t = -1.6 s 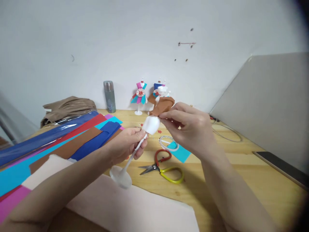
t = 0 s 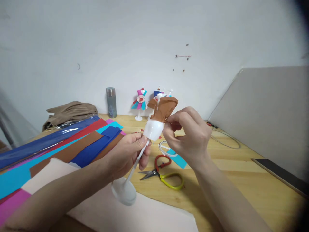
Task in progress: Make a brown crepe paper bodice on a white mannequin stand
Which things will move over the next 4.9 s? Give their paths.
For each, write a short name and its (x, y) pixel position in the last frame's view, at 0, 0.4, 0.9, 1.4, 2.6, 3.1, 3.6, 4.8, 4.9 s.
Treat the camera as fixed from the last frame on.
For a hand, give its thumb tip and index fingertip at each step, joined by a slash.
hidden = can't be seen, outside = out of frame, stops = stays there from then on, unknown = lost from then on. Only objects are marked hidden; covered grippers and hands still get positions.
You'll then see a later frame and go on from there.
white mannequin stand with brown paper bodice: (155, 128) (154, 127) (152, 127) (152, 127) (149, 126) (149, 126) (146, 122) (140, 133) (139, 133)
left hand: (158, 136)/(148, 147) (156, 135)/(147, 146) (153, 136)/(146, 144) (151, 138)/(145, 146) (146, 135)/(143, 140) (147, 136)/(143, 141) (148, 129)/(142, 136) (143, 130)/(143, 125) (142, 129)/(142, 125)
right hand: (171, 121)/(169, 129) (171, 122)/(166, 127) (168, 122)/(159, 121) (164, 122)/(159, 124) (153, 120)/(164, 134) (152, 118)/(162, 133) (146, 126)/(148, 135) (130, 141)/(137, 134) (129, 141)/(137, 134)

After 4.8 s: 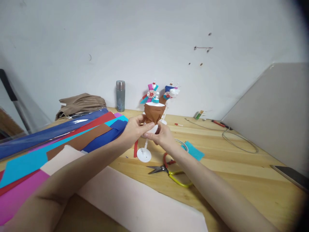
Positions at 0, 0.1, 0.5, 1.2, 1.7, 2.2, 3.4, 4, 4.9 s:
white mannequin stand with brown paper bodice: (152, 127) (152, 127) (152, 127) (152, 125) (152, 126) (152, 123) (151, 118) (145, 123) (135, 157)
scissors with red and yellow handles: (166, 169) (166, 169) (166, 169) (166, 169) (166, 169) (166, 169) (166, 169) (166, 169) (179, 172)
left hand: (157, 124)/(155, 119) (156, 123)/(155, 120) (156, 122)/(153, 117) (148, 118)/(145, 119) (146, 123)/(146, 122) (146, 123)/(147, 122) (153, 124)/(151, 128) (143, 125)/(140, 123) (128, 157)/(131, 151)
right hand: (141, 134)/(148, 128) (141, 134)/(148, 128) (141, 133)/(149, 128) (144, 131)/(149, 127) (144, 134)/(150, 132) (143, 134)/(151, 137) (142, 139)/(147, 143) (171, 160)/(169, 161) (189, 176)/(176, 166)

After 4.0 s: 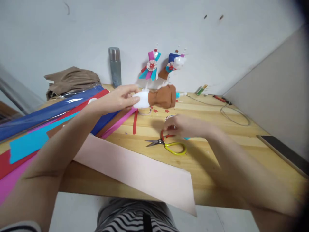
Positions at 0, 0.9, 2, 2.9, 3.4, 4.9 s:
white mannequin stand with brown paper bodice: (144, 99) (134, 133) (136, 139) (138, 142) stops
scissors with red and yellow handles: (163, 142) (174, 143) (175, 137) (170, 140) stops
left hand: (141, 102)/(138, 100) (127, 134)/(130, 128) (129, 138)/(132, 135) (130, 142)/(135, 136) stops
right hand: (168, 134)/(166, 135) (183, 146)/(172, 139) (185, 142)/(176, 133) (180, 144)/(171, 134) stops

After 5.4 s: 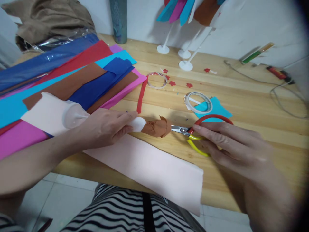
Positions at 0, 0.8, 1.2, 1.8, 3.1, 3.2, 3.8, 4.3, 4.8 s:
white mannequin stand with brown paper bodice: (139, 125) (138, 125) (139, 127) (138, 125) (134, 91) (137, 82) (176, 48) (167, 52) (168, 55)
scissors with red and yellow handles: (189, 132) (187, 133) (187, 135) (190, 133) (175, 124) (172, 125) (170, 119) (167, 117) (166, 116)
right hand: (200, 134)/(197, 126) (200, 137)/(196, 127) (198, 137)/(195, 129) (199, 136)/(196, 127) (184, 129)/(173, 119) (181, 129)/(168, 119) (177, 125)/(164, 114) (176, 124)/(164, 113) (175, 122)/(162, 112)

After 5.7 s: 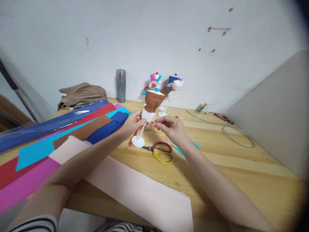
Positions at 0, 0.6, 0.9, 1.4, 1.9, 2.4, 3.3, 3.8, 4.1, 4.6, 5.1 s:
white mannequin stand with brown paper bodice: (148, 115) (140, 120) (134, 117) (137, 125) (138, 126) (138, 126) (138, 127) (139, 128) stops
scissors with red and yellow handles: (153, 150) (154, 150) (170, 145) (186, 131) (181, 133) (180, 133) (178, 134) (176, 134) (176, 135) (178, 132) (180, 129)
left hand: (150, 121)/(149, 116) (139, 125)/(142, 114) (133, 123)/(134, 116) (138, 128)/(133, 127) (139, 129)/(135, 128) (138, 130)/(133, 129) (138, 130)/(137, 127) (140, 132)/(136, 130) (139, 132)/(136, 130) (139, 132)/(138, 129) (139, 131)/(141, 126)
right hand: (155, 123)/(155, 124) (161, 153)/(154, 150) (180, 147)/(175, 145) (202, 134)/(197, 133) (196, 136)/(190, 135) unknown

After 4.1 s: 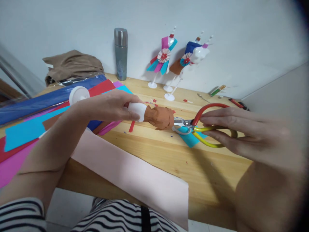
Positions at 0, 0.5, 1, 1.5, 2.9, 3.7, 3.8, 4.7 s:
white mannequin stand with brown paper bodice: (140, 112) (141, 112) (142, 111) (143, 111) (147, 102) (143, 98) (143, 100) (144, 108)
scissors with red and yellow handles: (191, 124) (194, 122) (197, 117) (196, 116) (162, 134) (237, 108) (231, 109) (201, 117)
left hand: (139, 117)/(136, 114) (139, 117)/(138, 113) (140, 116)/(142, 109) (140, 117)/(143, 109) (153, 111)/(148, 101) (143, 101)/(145, 96) (143, 103)/(146, 98) (142, 111)/(147, 108)
right hand: (209, 129)/(198, 127) (212, 125)/(203, 123) (209, 124)/(204, 118) (205, 123)/(203, 116) (174, 132)/(165, 135) (245, 113)/(258, 95) (242, 113)/(250, 96) (217, 119)/(207, 109)

